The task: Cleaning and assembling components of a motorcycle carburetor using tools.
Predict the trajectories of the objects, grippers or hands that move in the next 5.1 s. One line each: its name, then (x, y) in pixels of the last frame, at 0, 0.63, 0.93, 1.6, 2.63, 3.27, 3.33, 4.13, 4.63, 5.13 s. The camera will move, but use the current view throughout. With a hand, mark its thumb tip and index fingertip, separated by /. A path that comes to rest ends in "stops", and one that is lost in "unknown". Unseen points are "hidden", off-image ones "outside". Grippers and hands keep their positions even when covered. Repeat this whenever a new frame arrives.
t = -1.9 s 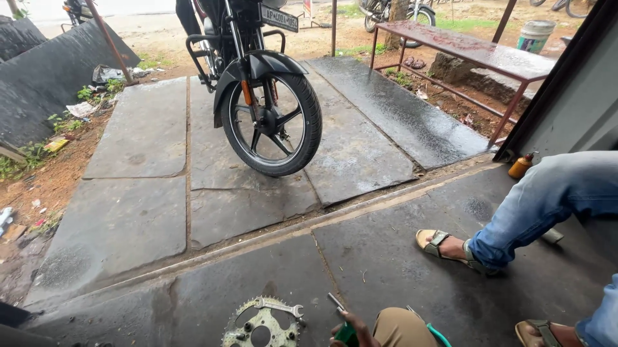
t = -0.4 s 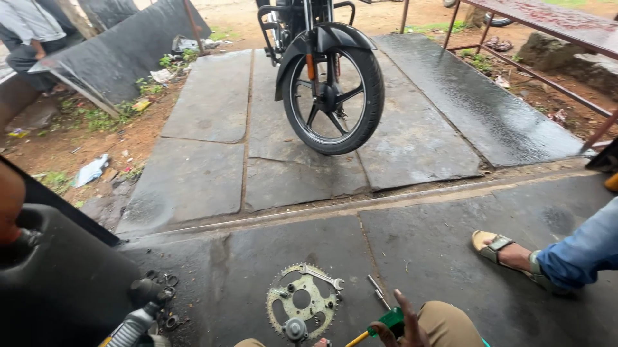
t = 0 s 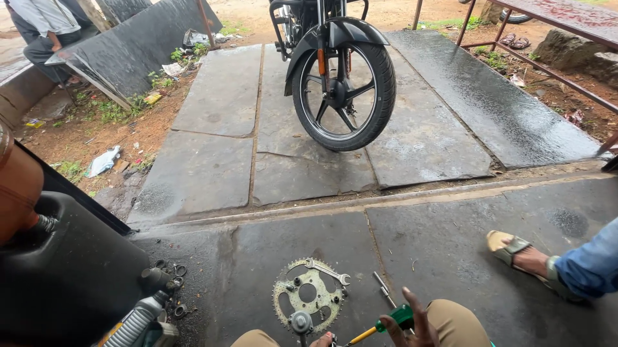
grey metal carburetor body: hidden outside outside outside outside outside outside outside outside (336, 346)
right hand: (388, 319)/(402, 292) (393, 326)/(403, 301) (403, 319)/(414, 295) (401, 322)/(415, 294) (403, 319)/(417, 290) (403, 317)/(413, 289) (403, 316)/(414, 289) (401, 314)/(417, 287) (398, 315)/(407, 287) (388, 307)/(404, 277)

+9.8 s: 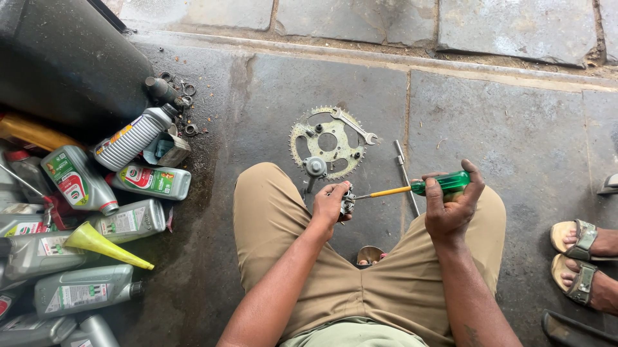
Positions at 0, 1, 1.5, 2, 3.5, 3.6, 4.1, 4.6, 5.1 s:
green-handled screwdriver with yellow shaft: (413, 188) (394, 200) (392, 183) (411, 189) (426, 183) (424, 184) (419, 194) stops
grey metal carburetor body: (347, 203) (336, 216) (339, 206) (342, 197) (355, 195) stops
left hand: (347, 182)/(348, 190) (334, 194)/(337, 199) unknown
right hand: (433, 181)/(462, 162) (406, 201)/(434, 180) (405, 178)/(430, 164) (428, 190)/(457, 174) (458, 180)/(500, 159) (451, 181)/(494, 159) (432, 191)/(472, 169) (441, 191)/(478, 175) (438, 194)/(472, 175)

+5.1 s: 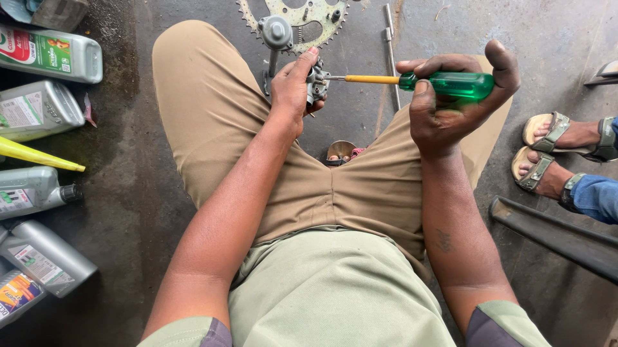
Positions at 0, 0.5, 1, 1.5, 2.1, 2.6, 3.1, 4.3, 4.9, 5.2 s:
green-handled screwdriver with yellow shaft: (406, 81) (403, 73) (400, 69) (404, 71) (401, 67) (404, 62) (403, 62) (406, 64) (403, 62) (409, 67)
right hand: (426, 81)/(491, 49) (414, 74)/(468, 48) (414, 74)/(475, 38) (431, 63)/(475, 38) (420, 65)/(467, 30) (420, 62)/(474, 29) (419, 65)/(476, 28) (422, 63)/(479, 30) (417, 59)/(478, 28) (446, 61)/(488, 31)

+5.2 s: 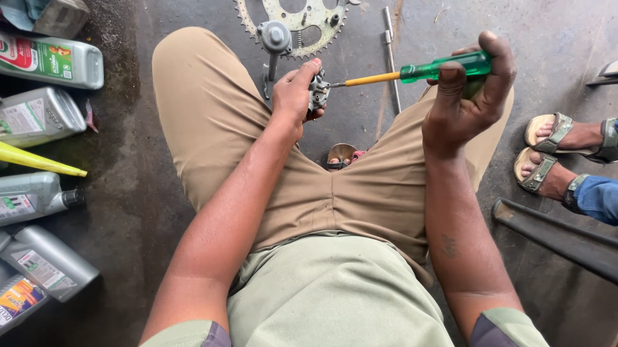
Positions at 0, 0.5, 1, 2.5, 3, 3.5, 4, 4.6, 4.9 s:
green-handled screwdriver with yellow shaft: (408, 74) (409, 72) (410, 67) (410, 67) (403, 73) (423, 70) (418, 72) (412, 72) (411, 76)
right hand: (445, 69)/(487, 40) (446, 66)/(484, 35) (458, 61)/(502, 30) (472, 58)/(494, 34) (461, 64)/(481, 49) (461, 68)/(485, 54) (462, 73)/(478, 56) (465, 72)/(480, 51) (466, 70)/(482, 57)

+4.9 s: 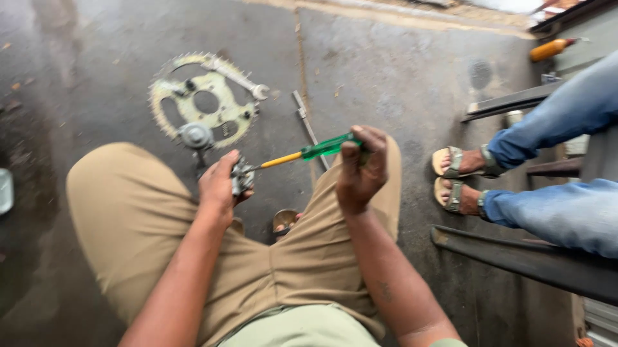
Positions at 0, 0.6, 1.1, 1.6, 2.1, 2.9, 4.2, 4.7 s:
green-handled screwdriver with yellow shaft: (307, 153) (304, 151) (301, 139) (324, 138) (318, 140) (314, 145) (308, 141) (308, 142)
grey metal carburetor body: (240, 177) (240, 175) (241, 175) (237, 170) (235, 167) (231, 167) stops
left hand: (235, 151)/(240, 162) (232, 148)/(239, 162) (234, 148)/(241, 161) (222, 144)/(235, 154) (220, 144)/(235, 156) (217, 143)/(233, 156) (211, 143)/(231, 155) (211, 143)/(231, 155)
right hand: (348, 143)/(357, 131) (352, 136)/(354, 127) (321, 137)/(358, 106) (343, 127)/(389, 109) (332, 130)/(381, 114) (334, 131)/(368, 118) (334, 132)/(373, 105) (351, 132)/(364, 105)

